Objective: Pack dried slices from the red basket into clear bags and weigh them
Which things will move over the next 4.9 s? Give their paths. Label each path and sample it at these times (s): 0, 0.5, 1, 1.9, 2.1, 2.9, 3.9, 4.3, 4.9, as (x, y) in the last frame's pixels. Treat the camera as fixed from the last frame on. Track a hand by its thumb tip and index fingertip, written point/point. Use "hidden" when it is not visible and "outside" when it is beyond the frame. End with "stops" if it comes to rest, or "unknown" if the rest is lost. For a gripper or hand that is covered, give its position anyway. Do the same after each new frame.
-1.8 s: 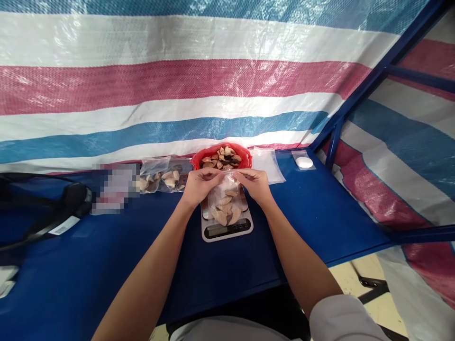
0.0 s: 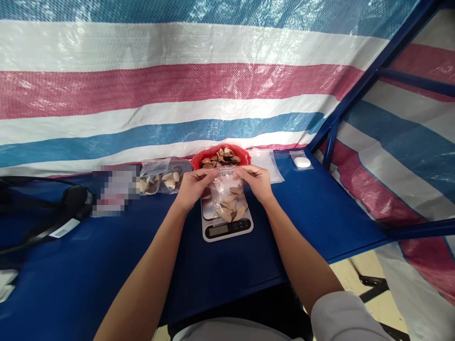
clear zip bag full of dried slices: (229, 197) (227, 196) (208, 186) (165, 172) (167, 173) (171, 172) stops
left hand: (221, 173)/(220, 173) (218, 174)/(218, 174) (196, 164)/(198, 168) (153, 180)/(159, 176) (154, 179)/(156, 172) (161, 181)/(164, 175) (192, 196)/(195, 187) (195, 205)/(196, 194) (196, 205)/(196, 192)
right hand: (236, 170)/(234, 172) (235, 171)/(234, 173) (218, 179)/(220, 173) (175, 163)/(174, 162) (177, 169)/(178, 162) (169, 184)/(168, 175) (248, 183)/(242, 176) (257, 188)/(253, 179) (259, 174)/(257, 165)

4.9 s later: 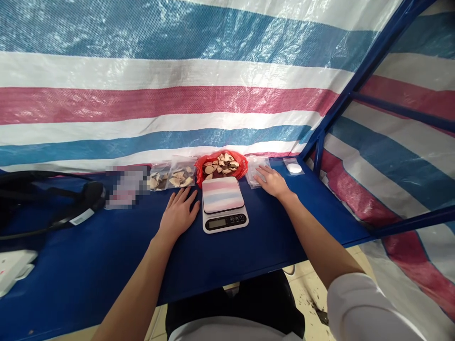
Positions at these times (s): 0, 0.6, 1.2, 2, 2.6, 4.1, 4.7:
clear zip bag: (259, 170) (258, 172) (258, 172) (223, 182) (222, 175) (218, 180) (216, 182)
left hand: (198, 202)/(199, 192) (198, 202)/(199, 192) (197, 198)/(199, 192) (218, 171)/(222, 167) (212, 164)/(212, 161) (212, 166)/(208, 166) (211, 161)/(209, 178)
right hand: (255, 177)/(254, 170) (257, 178)/(255, 177) (262, 175)/(260, 175) (230, 175)/(227, 175) (239, 162)/(229, 167) (222, 163)/(220, 162) (217, 166)/(216, 167)

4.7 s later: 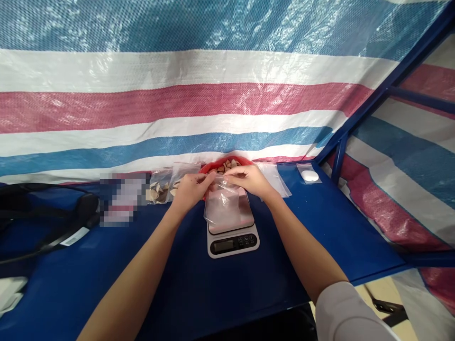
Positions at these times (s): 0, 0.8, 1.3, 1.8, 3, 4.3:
clear zip bag: (223, 200) (213, 198) (222, 199) (225, 193) (223, 195) (206, 189)
left hand: (217, 173)/(214, 191) (219, 177)/(217, 190) (221, 180)/(217, 182) (239, 198)/(218, 166) (232, 194)/(223, 171) (219, 181)/(210, 165)
right hand: (224, 178)/(223, 178) (220, 186)/(224, 191) (230, 181)/(233, 187) (227, 182)/(230, 186) (225, 179)/(223, 183) (236, 169)/(235, 168)

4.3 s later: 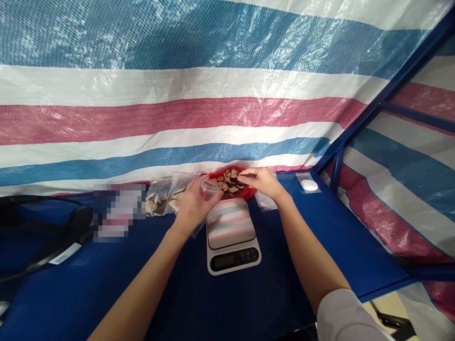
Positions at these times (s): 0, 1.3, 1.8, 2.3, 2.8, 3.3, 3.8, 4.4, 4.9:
small bunch of tan dried slices: hidden hidden (225, 183) (227, 178) (229, 174) (218, 183) (217, 190) hidden hidden
left hand: (220, 192)/(211, 176) (216, 189)/(209, 176) (216, 190)/(210, 176) (218, 190)/(212, 176) (220, 192)/(213, 176) (226, 198)/(219, 177) (229, 199)/(220, 176) (218, 191)/(208, 174) (214, 190)/(206, 175)
right hand: (237, 180)/(236, 179) (235, 180)/(228, 173) (223, 184)/(223, 178) (226, 182)/(225, 177) (226, 179)/(227, 174) (219, 188)/(219, 188) (219, 194)/(214, 195) (230, 182)/(224, 178) (228, 184)/(223, 180)

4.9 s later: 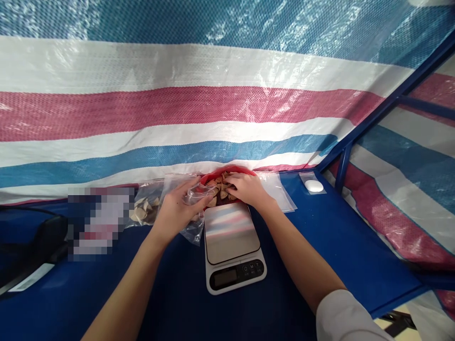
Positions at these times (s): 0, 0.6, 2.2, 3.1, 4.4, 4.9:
clear zip bag: (196, 212) (199, 212) (208, 212) (201, 211) stops
left hand: (214, 196)/(203, 177) (217, 198)/(209, 177) (226, 206)/(215, 178) (219, 199)/(209, 177) stops
right hand: (228, 186)/(222, 181) (227, 187)/(224, 187) (223, 195)/(215, 193) (230, 196)/(229, 194) (232, 193)/(229, 194) (236, 188)/(230, 189)

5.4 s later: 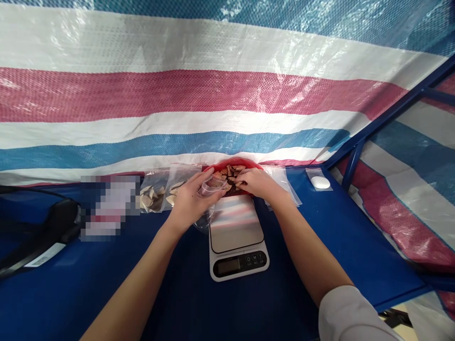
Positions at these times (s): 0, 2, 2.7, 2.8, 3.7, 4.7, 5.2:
clear zip bag: (208, 200) (222, 199) (241, 215) (241, 215) (234, 214) (234, 214) (240, 217)
left hand: (227, 191)/(217, 168) (231, 198)/(221, 168) (227, 221)/(228, 198) (227, 221)/(228, 199) (201, 233)/(201, 212) (202, 234)/(203, 216) (225, 221)/(228, 202)
right hand: (238, 182)/(236, 188) (230, 186)/(226, 185) (266, 204)/(263, 199) (266, 207)/(262, 202) (273, 218)/(266, 202) (274, 218)/(266, 203) (269, 205)/(265, 191)

